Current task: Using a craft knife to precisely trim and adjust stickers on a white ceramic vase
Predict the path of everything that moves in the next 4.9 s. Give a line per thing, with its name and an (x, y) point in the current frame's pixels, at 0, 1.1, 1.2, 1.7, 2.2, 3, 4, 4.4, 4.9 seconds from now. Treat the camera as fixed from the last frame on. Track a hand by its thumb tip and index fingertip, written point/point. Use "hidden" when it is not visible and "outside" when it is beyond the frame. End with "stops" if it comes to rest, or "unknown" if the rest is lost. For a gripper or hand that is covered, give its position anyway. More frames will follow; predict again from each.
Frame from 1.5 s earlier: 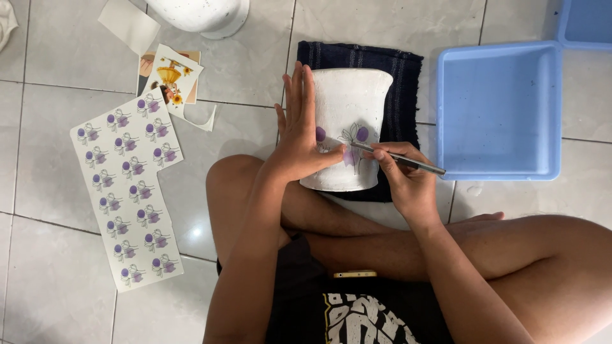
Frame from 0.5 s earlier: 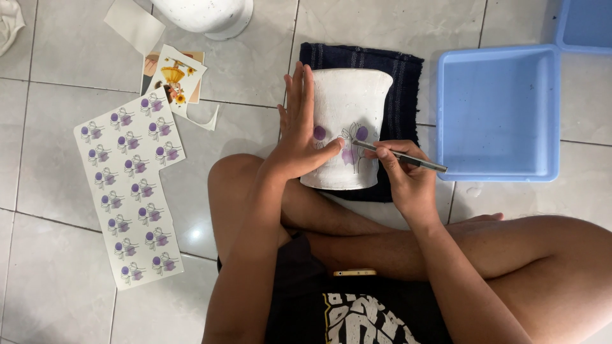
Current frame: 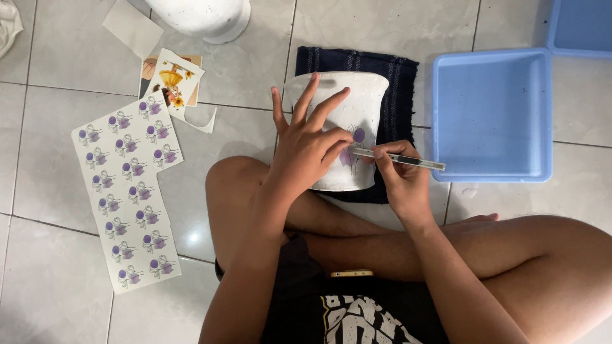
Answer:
metal craft knife: (397, 159) (393, 154) (393, 154) (478, 137) (479, 144) (455, 126) (412, 140) (428, 123) (417, 154)
white vase with purple flower stickers: (337, 131) (336, 130) (336, 129) (333, 133) (325, 125) stops
left hand: (348, 140)/(346, 143) (345, 139)/(338, 142) (343, 137)/(337, 141) (340, 174)/(343, 181) (313, 163)/(310, 159) (361, 119)/(362, 99) outside outside outside
right hand: (379, 152)/(377, 152) (375, 150)/(373, 149) (374, 150)/(371, 150) (475, 123)/(467, 125) (476, 128)/(466, 127) (451, 110)/(437, 112) (406, 133)/(394, 132) (431, 110)/(405, 109) (421, 141)/(399, 143)

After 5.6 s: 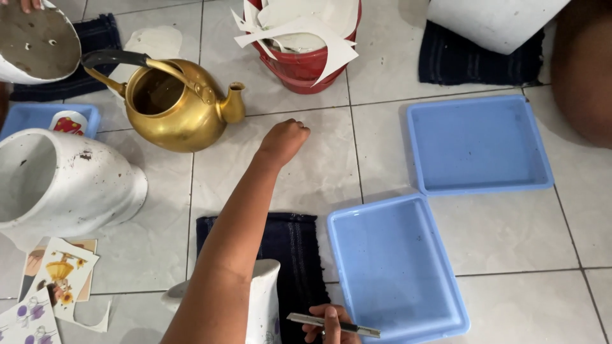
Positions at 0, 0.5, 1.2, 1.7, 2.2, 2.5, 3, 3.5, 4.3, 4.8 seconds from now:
metal craft knife: (334, 325) (333, 317) (322, 312) (344, 294) (370, 283) (375, 284) (355, 298) (378, 280) outside outside
left hand: (291, 139)/(296, 141) (306, 134)/(313, 137) outside (268, 2)/(278, 3) (206, 149)/(206, 133) (238, 110)/(235, 99) (281, 8)/(247, 18) (239, 129)/(239, 118) outside outside
right hand: (333, 310)/(314, 314) (333, 303)/(314, 307) (329, 296)/(313, 304) (340, 280)/(323, 279) (365, 272)/(345, 272) (371, 270)/(350, 270) (376, 290)/(353, 292) (380, 270)/(355, 266) (378, 343)/(361, 330) outside

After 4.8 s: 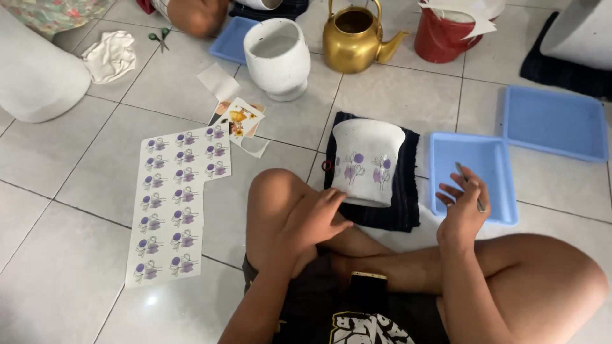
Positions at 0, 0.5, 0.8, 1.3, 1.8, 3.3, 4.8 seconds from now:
metal craft knife: (471, 188) (496, 186) (446, 185) (445, 174) (444, 171) (442, 179) (393, 184)
white vase with purple flower stickers: (365, 162) (365, 162) (365, 162) (417, 82) (423, 65) (419, 83) (400, 103)
left hand: (347, 224)/(343, 199) (357, 234)/(356, 220) (367, 216)/(356, 216) (378, 193)/(378, 166) (375, 174)/(380, 155) (393, 185)/(380, 169) (381, 163)/(385, 124)
right hand: (476, 180)/(466, 169) (509, 175)/(500, 154) (450, 175)/(439, 170) (448, 167)/(436, 162) (447, 162)/(434, 158) (444, 169)/(432, 166) (389, 178)/(391, 168)

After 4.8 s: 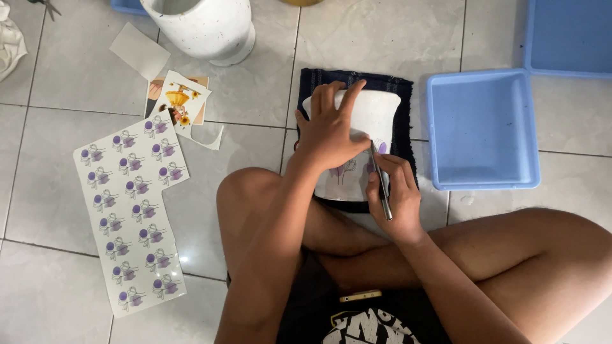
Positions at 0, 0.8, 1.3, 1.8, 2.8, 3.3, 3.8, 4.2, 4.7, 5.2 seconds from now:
metal craft knife: (381, 179) (381, 183) (381, 185) (378, 185) (373, 188) (369, 186) (369, 189) (367, 189) (450, 126) (404, 125)
white vase with purple flower stickers: (352, 145) (353, 141) (356, 144) (356, 142) (352, 144) (346, 145) (347, 144) (347, 144) (348, 142) (342, 136)
left hand: (364, 139)/(361, 85) (371, 135)/(368, 83) (372, 139)/(375, 85) (373, 139)/(379, 82) (361, 141)/(367, 87) (351, 141)/(356, 88) (351, 141)/(354, 88) (351, 141)/(353, 87) (364, 137)/(342, 67) (346, 145)/(331, 68)
right hand: (375, 172)/(375, 157) (375, 175)/(376, 159) (374, 177)/(381, 163) (370, 180)/(383, 163) (367, 185)/(372, 165) (362, 185)/(361, 167) (362, 187)/(362, 169) (360, 187)/(361, 170) (437, 119)/(441, 115) (378, 129)/(385, 127)

